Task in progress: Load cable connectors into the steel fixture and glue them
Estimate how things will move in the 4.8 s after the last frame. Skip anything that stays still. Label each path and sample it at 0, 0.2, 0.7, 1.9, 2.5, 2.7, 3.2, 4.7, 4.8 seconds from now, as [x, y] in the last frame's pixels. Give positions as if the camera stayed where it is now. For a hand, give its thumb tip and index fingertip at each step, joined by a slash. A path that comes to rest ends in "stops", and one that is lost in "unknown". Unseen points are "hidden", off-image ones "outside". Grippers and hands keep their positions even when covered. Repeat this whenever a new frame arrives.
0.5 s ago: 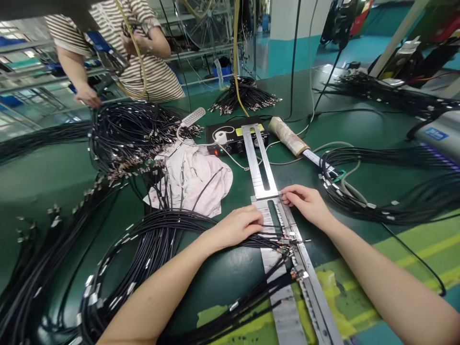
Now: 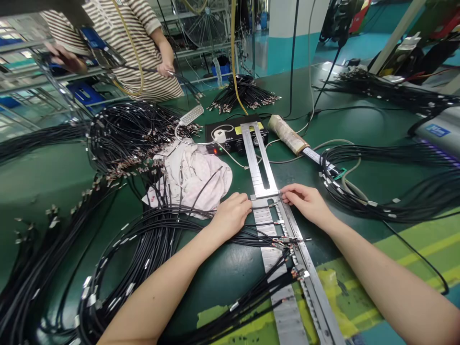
left hand: [250, 207]/[249, 213] [252, 209]/[249, 215] [253, 208]/[251, 212] [250, 211]/[250, 216] [252, 211]/[250, 217] [253, 212]/[254, 214] [248, 219]/[250, 223] [254, 214]/[253, 219] [253, 215]/[257, 216]
right hand: [285, 192]/[281, 193] [285, 193]/[280, 194] [281, 208]/[263, 208] [284, 198]/[273, 198] [286, 206]/[268, 209] [286, 211]/[267, 214] [284, 208]/[268, 214] [288, 213]/[269, 216] [289, 215]/[270, 215]

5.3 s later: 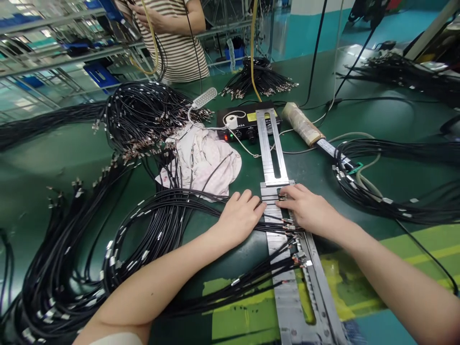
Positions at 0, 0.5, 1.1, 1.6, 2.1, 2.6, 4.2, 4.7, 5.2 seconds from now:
looped bundle of black cables with metal connectors: [172, 206] [170, 210] [172, 207] [171, 210] [173, 209] [175, 209] [198, 201] [174, 209] [181, 208]
left hand: [258, 211]/[262, 207] [257, 207]/[256, 212] [257, 210]/[267, 209] [261, 221]/[260, 221] [255, 212]/[255, 217] [258, 211]/[258, 216] [257, 218]/[260, 219] [256, 218]/[256, 222] [256, 218]/[258, 224]
right hand: [294, 206]/[277, 207] [305, 201]/[290, 198] [300, 210]/[280, 207] [302, 206]/[281, 206] [304, 203]/[287, 199] [303, 210]/[281, 212] [308, 216]/[289, 210] [306, 210]/[291, 208] [306, 213]/[291, 213]

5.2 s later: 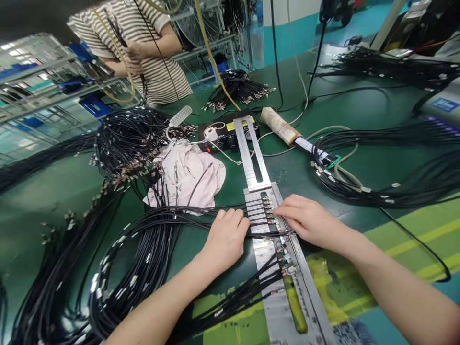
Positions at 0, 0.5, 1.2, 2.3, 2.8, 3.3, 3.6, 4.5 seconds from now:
looped bundle of black cables with metal connectors: [160, 226] [160, 224] [139, 239] [154, 227] [154, 228] [156, 227] [155, 225] [169, 222]
left hand: [240, 226]/[243, 231] [243, 226]/[253, 227] [251, 237]/[247, 236] [231, 226]/[231, 235] [235, 231]/[233, 240] [234, 234]/[252, 230] [235, 235]/[253, 232] [246, 241]/[245, 244]
right hand: [285, 214]/[272, 216] [281, 224]/[266, 223] [286, 216]/[265, 219] [292, 212]/[275, 213] [293, 213]/[275, 214] [286, 227]/[265, 231] [278, 229]/[266, 232] [298, 217]/[273, 212]

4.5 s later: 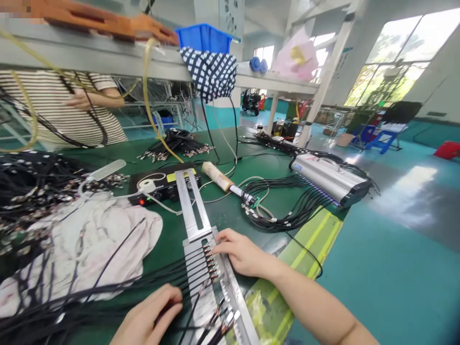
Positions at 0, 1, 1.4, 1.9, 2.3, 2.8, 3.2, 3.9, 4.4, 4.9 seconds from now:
looped bundle of black cables with metal connectors: [57, 316] [40, 328] [28, 337] [16, 339] outside outside [26, 344] [34, 343] outside outside
left hand: [183, 300]/[182, 305] [173, 297]/[171, 310] [178, 300]/[177, 313] [178, 301]/[193, 292] [196, 336]/[186, 337] [182, 299]/[185, 307] [187, 297]/[193, 297] [194, 284]/[194, 292] [185, 313]/[195, 297] [181, 322]/[183, 315]
right hand: [233, 252]/[211, 254] [231, 249]/[212, 258] [228, 256]/[210, 268] [218, 273]/[208, 285] [223, 259]/[207, 273] [226, 248]/[212, 259] [226, 257]/[212, 268] [224, 269]/[208, 284] [226, 274]/[211, 291] [227, 273]/[210, 292]

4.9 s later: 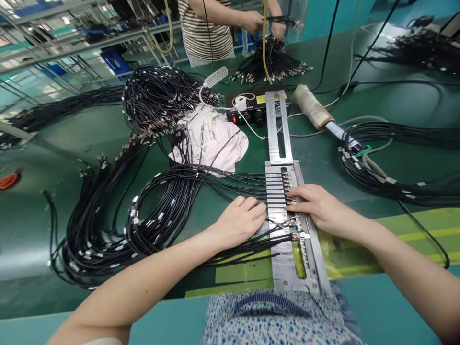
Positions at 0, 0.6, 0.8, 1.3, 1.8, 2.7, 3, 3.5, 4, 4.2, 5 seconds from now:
left hand: [261, 216]/[261, 212] [260, 216]/[258, 217] [266, 235]/[265, 235] [267, 214]/[271, 216] [272, 215]/[274, 216] [266, 255]/[263, 253] [266, 253]/[257, 251] [263, 221]/[262, 226] [262, 215]/[260, 220] [262, 218]/[264, 218] [267, 250]/[264, 253]
right hand: [306, 206]/[285, 211] [321, 233]/[309, 243] [318, 232]/[306, 241] [330, 222]/[313, 226] [308, 217]/[284, 214] [317, 235]/[295, 231] [319, 241]/[302, 242] [334, 236]/[320, 240] [328, 223]/[310, 225] [309, 222]/[286, 219] [320, 225]/[297, 219]

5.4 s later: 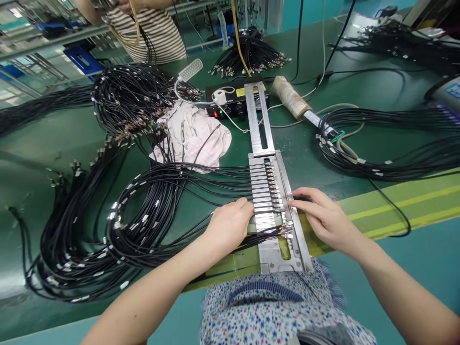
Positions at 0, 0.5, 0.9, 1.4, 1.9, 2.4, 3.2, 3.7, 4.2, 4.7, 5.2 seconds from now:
left hand: [249, 212]/[247, 218] [243, 213]/[247, 217] [247, 212]/[251, 218] [250, 219]/[256, 213] [247, 228]/[251, 231] [247, 219]/[248, 227] [250, 226]/[256, 221] [247, 228]/[246, 236] [237, 225]/[242, 234] [248, 230]/[258, 223] [249, 239]/[247, 244]
right hand: [310, 209]/[288, 204] [302, 207]/[282, 206] [294, 209]/[274, 210] [280, 212]/[269, 212] [305, 220]/[284, 223] [306, 217]/[286, 216] [281, 214]/[269, 217] [311, 220]/[286, 217] [314, 220]/[289, 219] [282, 223]/[271, 223] [299, 229]/[284, 235]

